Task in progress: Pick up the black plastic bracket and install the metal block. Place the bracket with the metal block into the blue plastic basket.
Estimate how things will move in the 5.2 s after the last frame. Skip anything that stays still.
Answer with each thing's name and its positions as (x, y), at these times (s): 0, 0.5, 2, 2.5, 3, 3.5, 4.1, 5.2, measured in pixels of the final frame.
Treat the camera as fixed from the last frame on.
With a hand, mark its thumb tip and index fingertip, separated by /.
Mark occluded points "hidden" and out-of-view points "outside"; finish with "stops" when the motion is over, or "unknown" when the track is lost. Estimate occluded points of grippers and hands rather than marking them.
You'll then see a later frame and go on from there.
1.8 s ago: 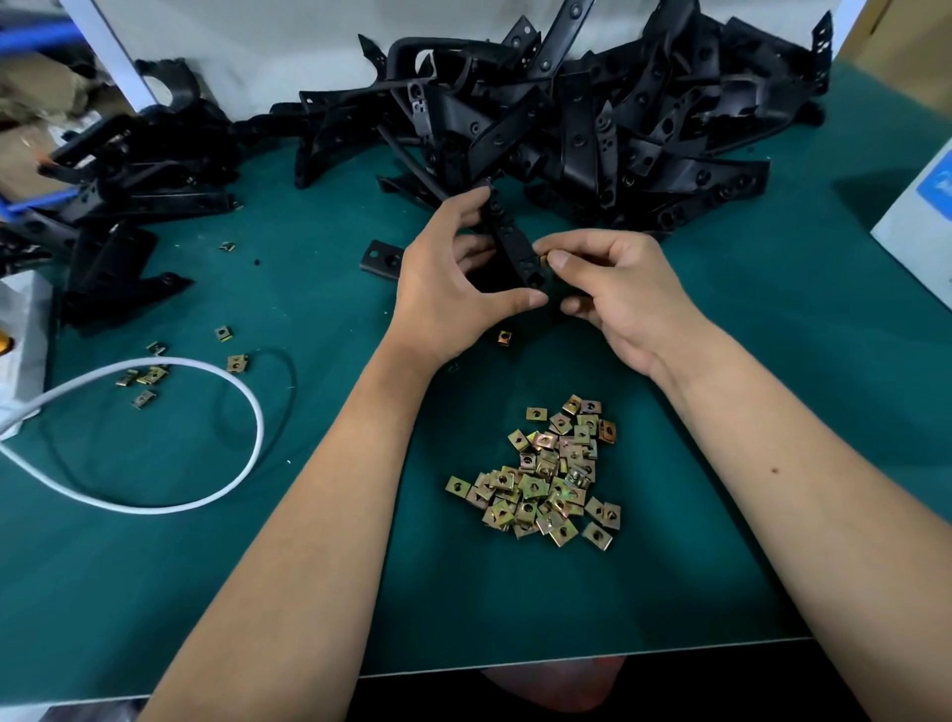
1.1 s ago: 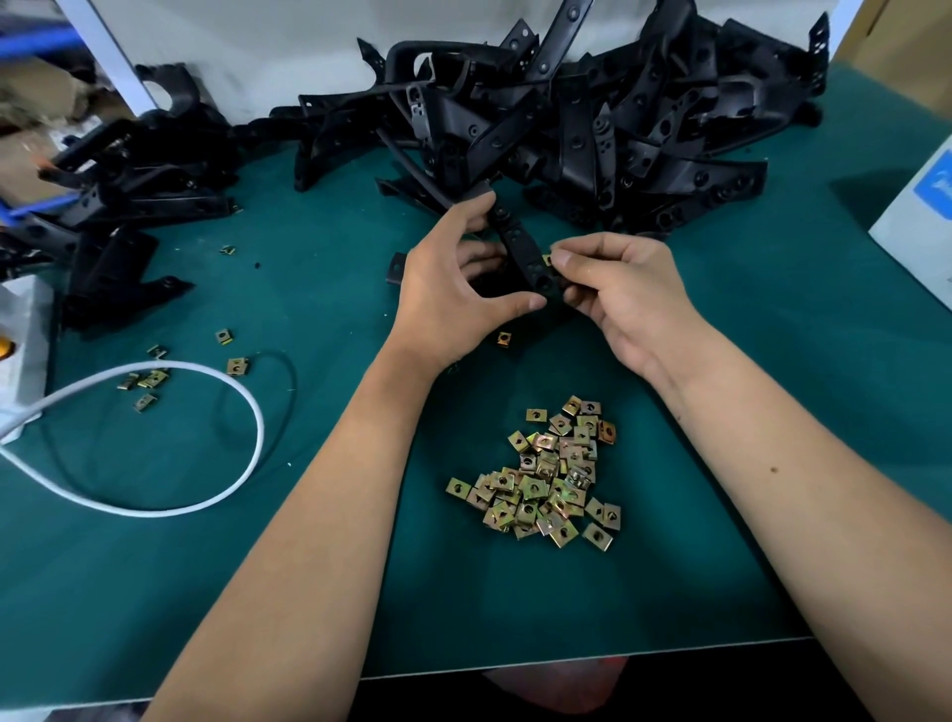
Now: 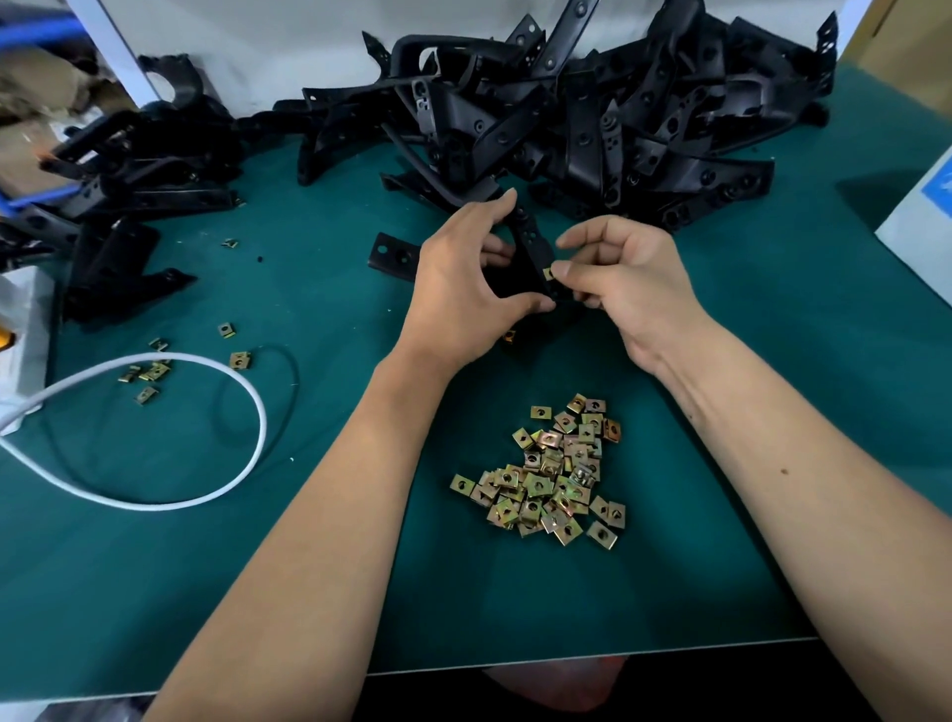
black plastic bracket: (527, 259) (465, 240) (483, 253) (526, 264) (545, 268) (554, 271) (555, 272) outside
brass-colored metal clip: (549, 274) (493, 237) (511, 257) (553, 276) (570, 284) (580, 285) (581, 285) outside
brass-colored metal clip: (510, 336) hidden hidden hidden (566, 239) (578, 239) (575, 241) hidden
left hand: (554, 305)/(507, 199) (502, 265)/(430, 187) (529, 286)/(458, 197) (570, 306)/(506, 205) (583, 318)/(532, 205) (592, 321)/(544, 204) (593, 320)/(543, 204) outside
right hand: (553, 274)/(561, 250) (492, 329)/(507, 319) (557, 258)/(544, 254) (577, 242)/(574, 234) (579, 236)/(574, 229) (588, 239)/(592, 221) (580, 244)/(586, 226) outside

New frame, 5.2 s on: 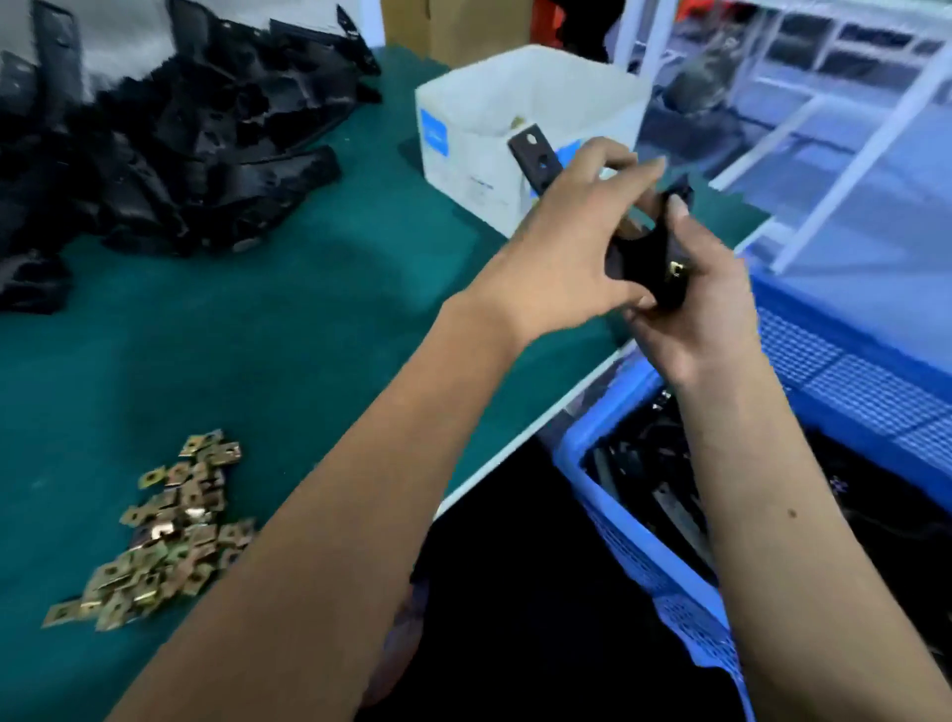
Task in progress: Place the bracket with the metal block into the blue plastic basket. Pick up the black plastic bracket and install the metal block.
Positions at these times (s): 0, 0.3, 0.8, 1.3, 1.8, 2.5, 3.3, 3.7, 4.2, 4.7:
black plastic bracket: (643, 256) (803, 432) (774, 453) hidden hidden hidden hidden hidden hidden hidden
black plastic bracket: outside outside outside outside outside outside (3, 305) outside outside outside
brass-colored metal clip: (677, 269) (846, 452) hidden hidden hidden hidden hidden hidden hidden hidden
brass-colored metal clip: hidden hidden hidden hidden hidden hidden hidden (156, 446) (107, 420) (113, 397)
left hand: (638, 311)/(639, 180) (775, 459)/(787, 389) (755, 436)/(754, 395) (591, 244)/(583, 207) outside outside (41, 322)/(31, 289) outside outside outside
right hand: (660, 206)/(624, 190) (834, 403)/(810, 398) (791, 475)/(803, 481) (612, 242)/(605, 219) (76, 377)/(33, 271) (58, 337)/(31, 296) (170, 492)/(137, 468) (129, 452)/(141, 441) (139, 428)/(117, 407) (101, 395)/(104, 383)

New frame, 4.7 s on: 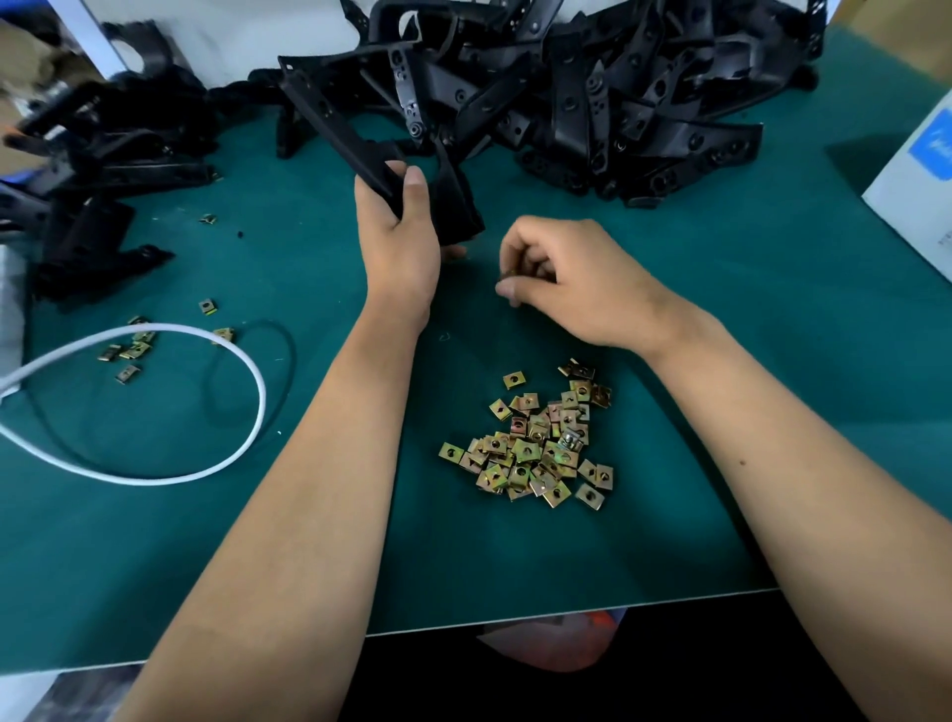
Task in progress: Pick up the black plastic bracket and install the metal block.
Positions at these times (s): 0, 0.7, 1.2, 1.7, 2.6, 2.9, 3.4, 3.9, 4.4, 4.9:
black plastic bracket: (414, 176) (427, 190) (430, 172) (420, 188) (431, 194) (438, 193) (437, 167) (404, 187) (431, 186) (437, 188)
brass-colored metal clip: (509, 295) (527, 244) (540, 206) (495, 225) (495, 229) (494, 232) (492, 221) (464, 227) (486, 226) (486, 232)
brass-colored metal clip: hidden (519, 304) (519, 304) (519, 304) (519, 304) (519, 304) (519, 304) (523, 270) (527, 236) (531, 202)
left hand: (409, 176)/(412, 178) (475, 195)/(428, 175) (453, 203)/(448, 164) (436, 171)/(453, 207) (443, 188)/(464, 211) (446, 187)/(464, 204) (436, 161)/(438, 161) (412, 180)/(429, 197) (443, 182)/(455, 197) (452, 188)/(461, 198)
right hand: (501, 290)/(511, 281) (524, 261)/(519, 270) (544, 222)/(528, 195) (507, 220)/(496, 240) (506, 226)/(497, 244) (503, 225)/(495, 245) (502, 212)/(496, 237) (508, 309)/(517, 296) (536, 208)/(527, 204) (530, 220)/(532, 194)

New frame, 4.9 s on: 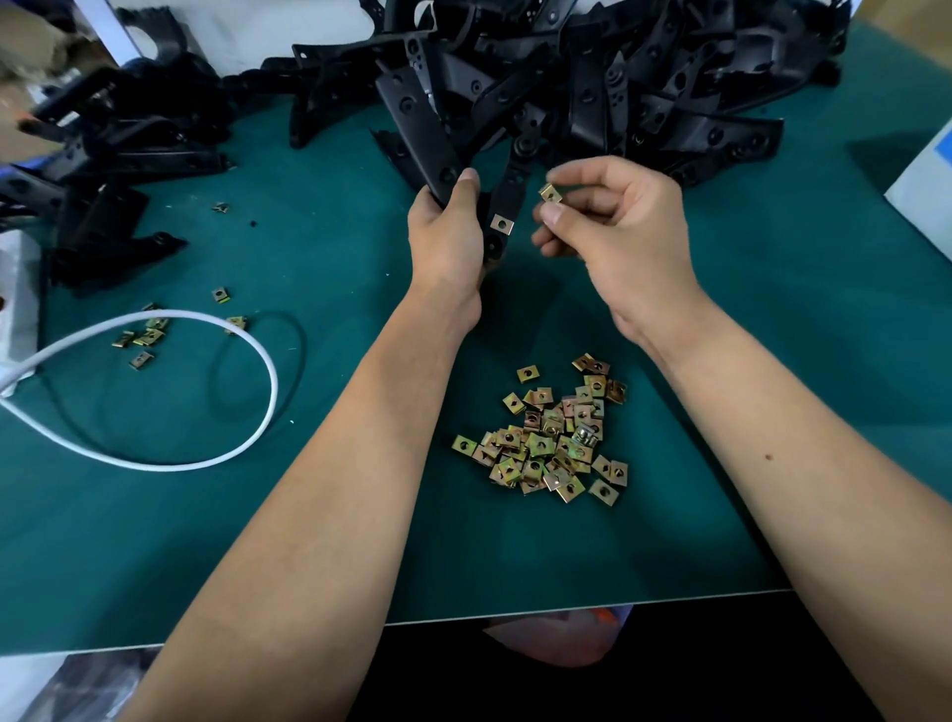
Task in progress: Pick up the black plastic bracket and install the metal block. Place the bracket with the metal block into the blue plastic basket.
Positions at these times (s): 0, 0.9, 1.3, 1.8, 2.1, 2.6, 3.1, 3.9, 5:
black plastic bracket: (454, 179) (463, 183) (467, 185) (472, 190) (474, 190) (486, 193) (481, 190) outside hidden
brass-colored metal clip: (501, 225) (514, 231) (518, 232) (521, 230) (525, 232) (532, 245) (528, 250) hidden hidden
left hand: (468, 179)/(477, 189) (479, 178)/(490, 192) (488, 180)/(493, 196) (493, 187)/(496, 205) (494, 187)/(501, 203) (506, 184)/(504, 200) (498, 180)/(485, 191) outside outside
right hand: (547, 213)/(550, 186) (559, 198)/(548, 211) (564, 198)/(553, 209) (564, 200)/(553, 210) (565, 196)/(552, 209) (561, 201)/(561, 225) (558, 209)/(554, 230) outside outside

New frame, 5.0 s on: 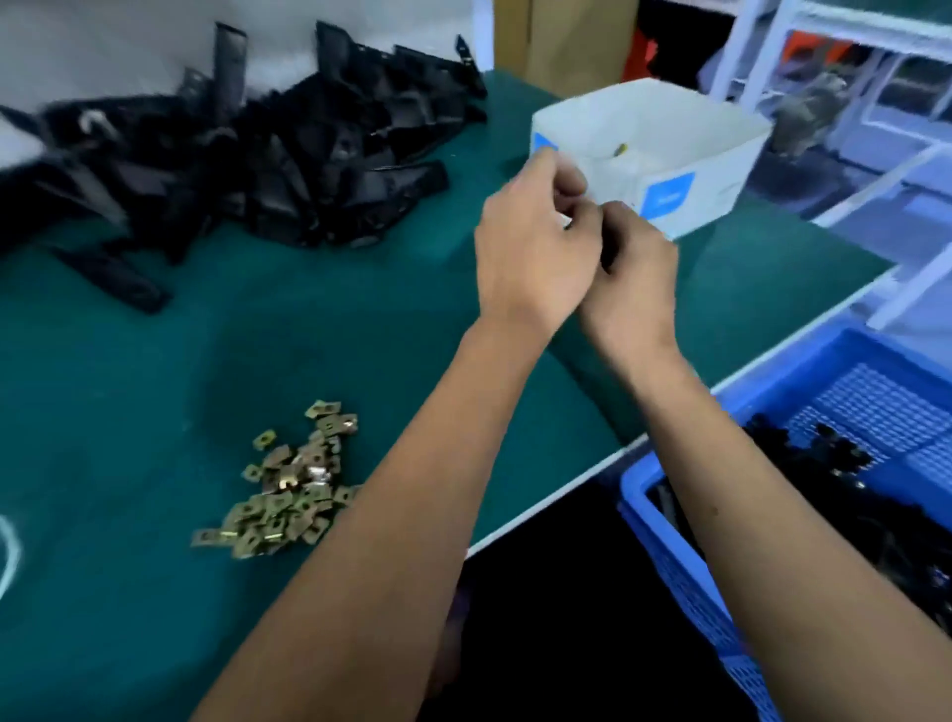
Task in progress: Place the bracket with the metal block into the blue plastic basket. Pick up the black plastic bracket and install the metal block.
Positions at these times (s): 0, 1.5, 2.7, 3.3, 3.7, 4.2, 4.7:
black plastic bracket: (116, 278) (88, 300) (228, 302) (227, 307) (229, 309) (239, 311) (251, 308)
brass-colored metal clip: (265, 439) (265, 439) hidden hidden (247, 296) (242, 303) (248, 305)
left hand: (579, 210)/(581, 203) outside/(68, 312) (199, 295)/(164, 344) (212, 312)/(189, 327) (221, 316)/(190, 323) (228, 327)/(195, 324) (243, 329)/(195, 325)
right hand: (587, 233)/(584, 259) (94, 328)/(67, 326) (242, 440)/(236, 428) (238, 302)/(232, 259) (248, 287)/(234, 284) (245, 298)/(240, 294) (251, 301)/(247, 290)

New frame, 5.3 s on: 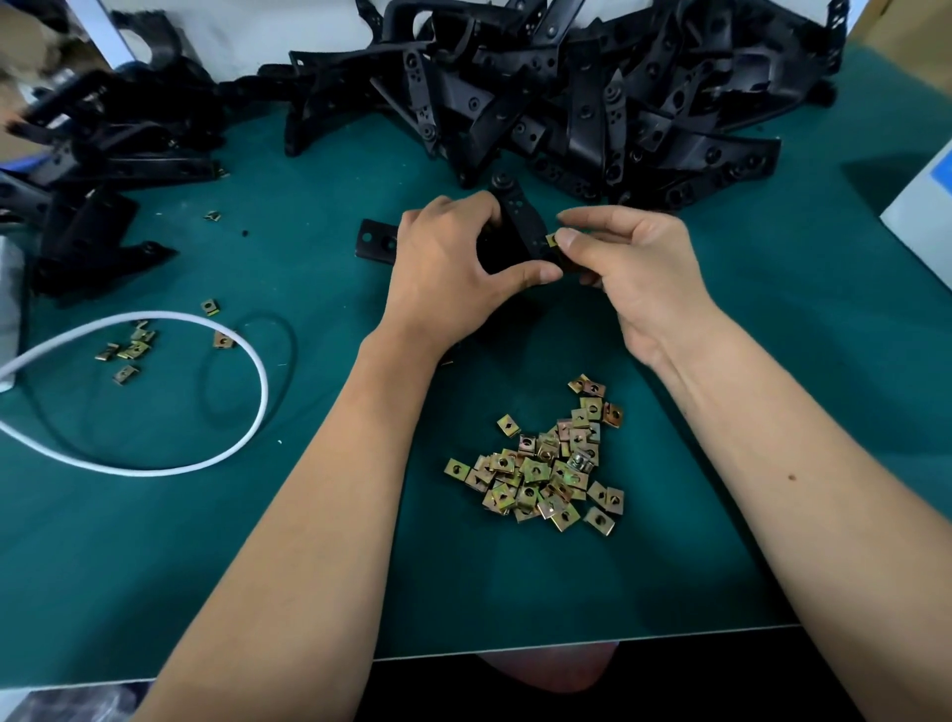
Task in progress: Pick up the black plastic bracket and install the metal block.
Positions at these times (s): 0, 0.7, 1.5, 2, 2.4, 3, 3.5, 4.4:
black plastic bracket: (512, 238) (518, 240) (443, 225) (451, 228) (451, 229) (506, 245) (527, 252) (536, 248)
brass-colored metal clip: (552, 240) (548, 249) (475, 217) (483, 222) (484, 222) (544, 257) (565, 274) (569, 277)
brass-colored metal clip: (507, 426) (507, 426) (505, 424) (507, 368) (504, 367) (558, 224) stops
left hand: (561, 264)/(494, 246) (562, 263)/(499, 238) (493, 225)/(446, 231) (499, 236)/(455, 244) (498, 237)/(458, 241) (536, 253)/(505, 262) (560, 266)/(524, 268) (563, 249)/(526, 267)
right hand: (558, 239)/(561, 221) (559, 240)/(546, 250) (494, 441)/(488, 420) (499, 321)/(505, 323) (499, 372)/(498, 364) (571, 226)/(567, 222) (568, 223)/(566, 215) (570, 224)/(581, 208)

